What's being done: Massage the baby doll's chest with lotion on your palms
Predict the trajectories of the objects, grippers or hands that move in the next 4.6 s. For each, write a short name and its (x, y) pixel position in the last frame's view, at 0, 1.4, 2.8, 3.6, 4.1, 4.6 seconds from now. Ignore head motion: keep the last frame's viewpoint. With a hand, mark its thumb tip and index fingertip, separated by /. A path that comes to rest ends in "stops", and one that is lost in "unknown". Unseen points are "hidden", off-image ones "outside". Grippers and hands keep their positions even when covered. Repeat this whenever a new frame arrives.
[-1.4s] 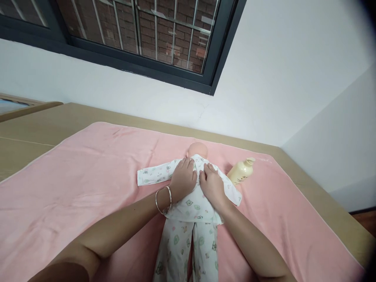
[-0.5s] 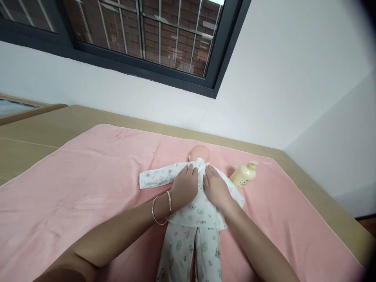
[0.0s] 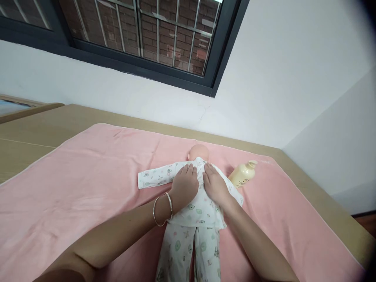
left hand: (195, 178)/(196, 169) (197, 174)/(197, 164) (195, 170)/(197, 163) (198, 180)/(200, 170) (197, 177)/(198, 167) (196, 175)/(200, 168)

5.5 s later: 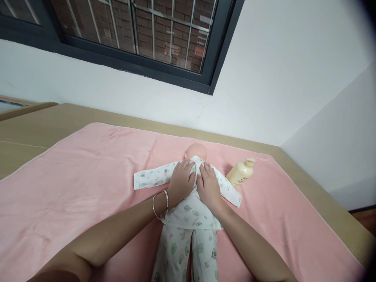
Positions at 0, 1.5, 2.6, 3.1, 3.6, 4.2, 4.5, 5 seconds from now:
left hand: (193, 172)/(196, 164) (192, 170)/(194, 162) (190, 168)/(193, 160) (189, 168)/(193, 161) (194, 175)/(196, 165) (231, 147)/(240, 153) (232, 155)/(240, 161) (207, 160)/(218, 165)
right hand: (199, 175)/(200, 165) (199, 178)/(196, 167) (197, 179)/(193, 167) (197, 176)/(194, 164) (213, 202)/(203, 183) (245, 167)/(245, 155) (246, 162)/(242, 163) (243, 157)/(244, 162)

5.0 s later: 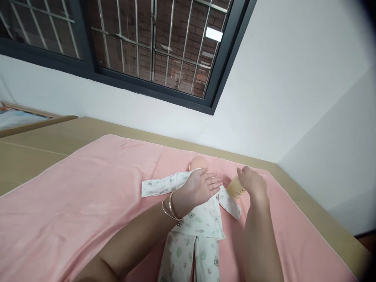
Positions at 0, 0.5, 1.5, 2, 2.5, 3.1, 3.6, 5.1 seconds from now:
left hand: (208, 171)/(218, 176) (210, 170)/(225, 172) unknown
right hand: (241, 169)/(241, 174) (205, 185)/(211, 161) (174, 234)/(173, 190) (186, 232)/(189, 180) (212, 187)/(215, 160) (198, 184)/(193, 173) (195, 192)/(192, 179) (205, 180)/(204, 172)

